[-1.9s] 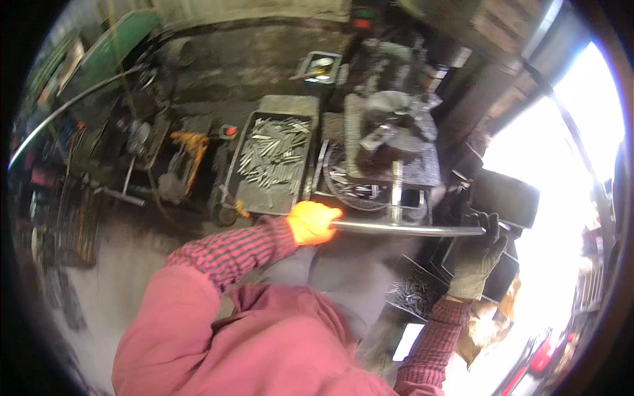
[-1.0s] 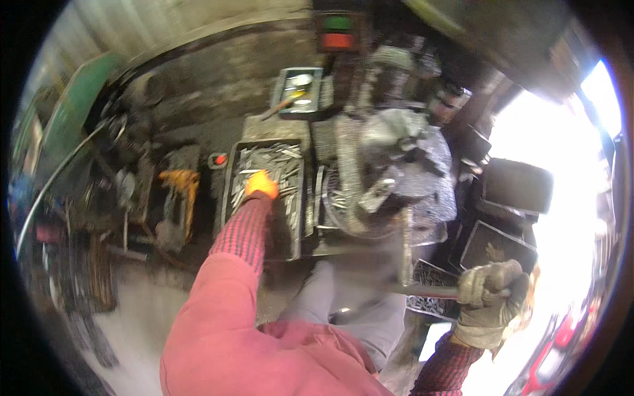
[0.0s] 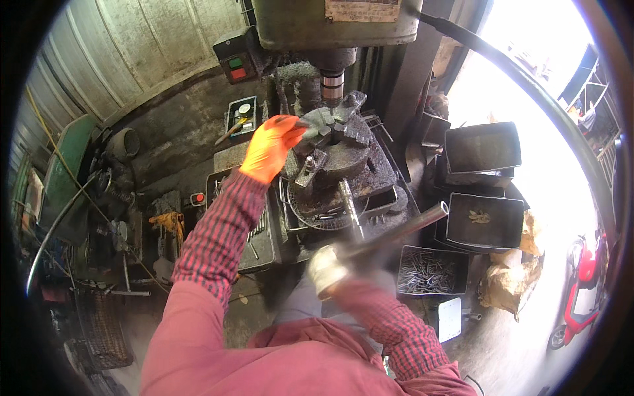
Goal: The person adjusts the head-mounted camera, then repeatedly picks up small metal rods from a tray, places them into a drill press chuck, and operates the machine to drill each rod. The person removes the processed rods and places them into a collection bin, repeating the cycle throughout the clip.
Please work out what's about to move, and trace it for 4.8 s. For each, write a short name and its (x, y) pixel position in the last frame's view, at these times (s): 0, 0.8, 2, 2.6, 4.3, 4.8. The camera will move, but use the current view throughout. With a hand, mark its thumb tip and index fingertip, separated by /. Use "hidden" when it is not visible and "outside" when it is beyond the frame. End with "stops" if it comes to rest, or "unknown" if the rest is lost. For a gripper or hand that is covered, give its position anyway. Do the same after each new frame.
steel T-handle chuck wrench: (365, 251) (397, 229) (359, 245) stops
long drill press feed lever: (550, 107) (550, 107) (550, 107) (550, 107) (532, 146) (527, 153)
small metal rod: (303, 125) (330, 118) (332, 118) (331, 116) (333, 135) (333, 135)
left hand: (289, 120)/(294, 117) (334, 126)/(330, 122) (334, 126)/(325, 124) (335, 126)/(325, 123) (231, 229)/(222, 216) (264, 284)/(264, 278)
right hand: (322, 278)/(326, 270) (320, 276)/(323, 258) (280, 266)/(283, 265) (326, 273)/(323, 267) unknown

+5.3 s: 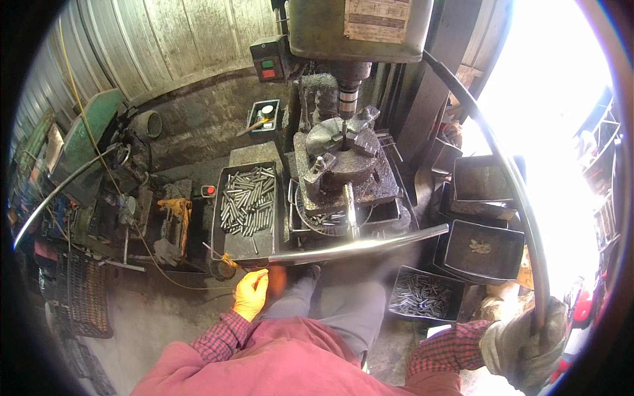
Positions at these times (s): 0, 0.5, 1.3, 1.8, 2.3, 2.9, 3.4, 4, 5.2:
long drill press feed lever: (505, 163) (501, 171) (491, 172) (495, 172) (499, 170) (504, 170) (492, 173) (508, 169) (525, 161)
right hand: (559, 328)/(539, 344) (534, 380)/(518, 374) (532, 311)/(515, 332) (546, 302)/(529, 327) (546, 297)/(535, 322) (551, 293)/(545, 314) (540, 296)/(530, 316) (557, 291)/(558, 307) (581, 281)/(586, 291)

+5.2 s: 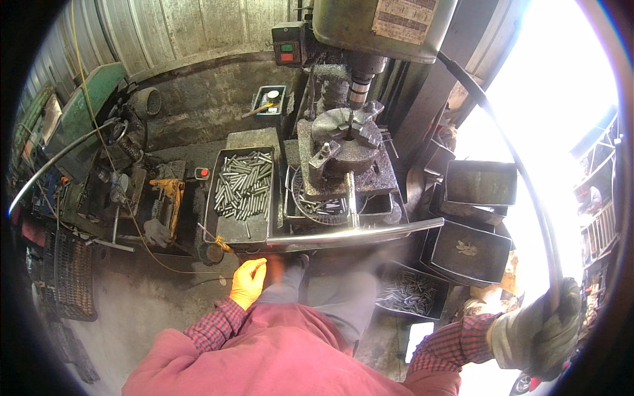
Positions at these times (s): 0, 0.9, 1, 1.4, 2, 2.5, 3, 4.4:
long drill press feed lever: (521, 163) (541, 160) (541, 158) (517, 103) stops
small metal rod: (350, 131) (350, 131) (350, 131) (350, 131) (350, 131) (352, 118) (350, 115) (344, 112)
left hand: (263, 267)/(264, 262) (299, 246)/(296, 224) (297, 240)/(298, 219) (302, 244)/(304, 234) (303, 228)/(301, 207) (355, 127)/(349, 127) (348, 124)/(344, 122) (343, 113)/(345, 114)

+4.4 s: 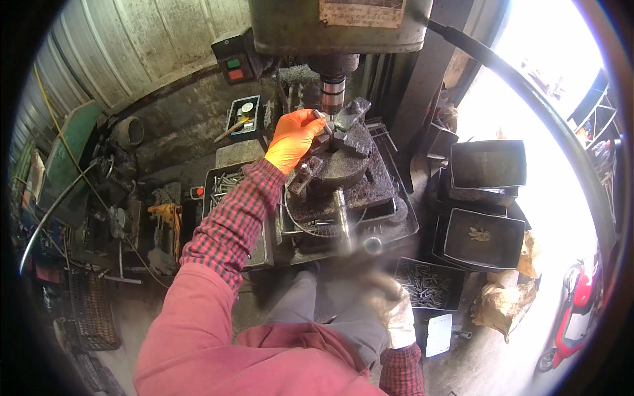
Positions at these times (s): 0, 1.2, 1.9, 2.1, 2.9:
small metal rod: (322, 121) (334, 127) (332, 142) stops
small wooden-handled brush: (231, 130) (231, 130) (231, 130) (231, 130) (243, 123)
left hand: (323, 120)/(326, 120) (336, 134)/(330, 126) (235, 127)/(221, 111) (229, 135)/(214, 123) (226, 135)/(226, 129)
right hand: (366, 298)/(371, 278) (313, 258)/(317, 250) (430, 232)/(436, 223) (422, 233)/(425, 230) (421, 236)/(426, 230)

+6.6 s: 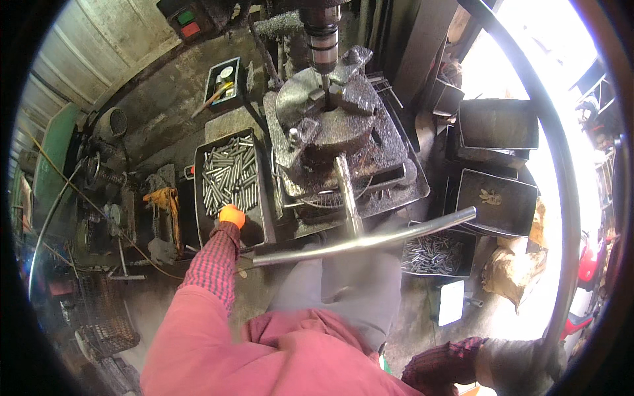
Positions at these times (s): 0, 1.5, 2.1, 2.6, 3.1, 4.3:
long drill press feed lever: (557, 139) (566, 138) (556, 124) (563, 135) stops
small metal rod: hidden (195, 197) (198, 199) (198, 210) (203, 208) (203, 207)
left hand: (238, 213)/(236, 212) (204, 202)/(205, 194) (206, 205)/(201, 196) (205, 216)/(202, 206) (209, 215)/(207, 205) (210, 213)/(208, 204)

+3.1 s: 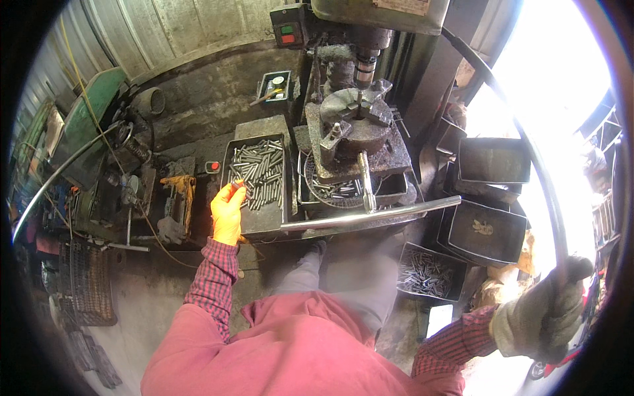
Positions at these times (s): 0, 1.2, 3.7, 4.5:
long drill press feed lever: (528, 141) (528, 143) (566, 125) (560, 108)
small metal rod: (238, 183) (238, 182) (239, 204) (240, 149)
left hand: (242, 190)/(241, 181) (243, 189)/(243, 181) (238, 203)/(239, 197) (234, 153)/(236, 142)
right hand: (572, 324)/(570, 311) (572, 320)/(560, 321) unknown

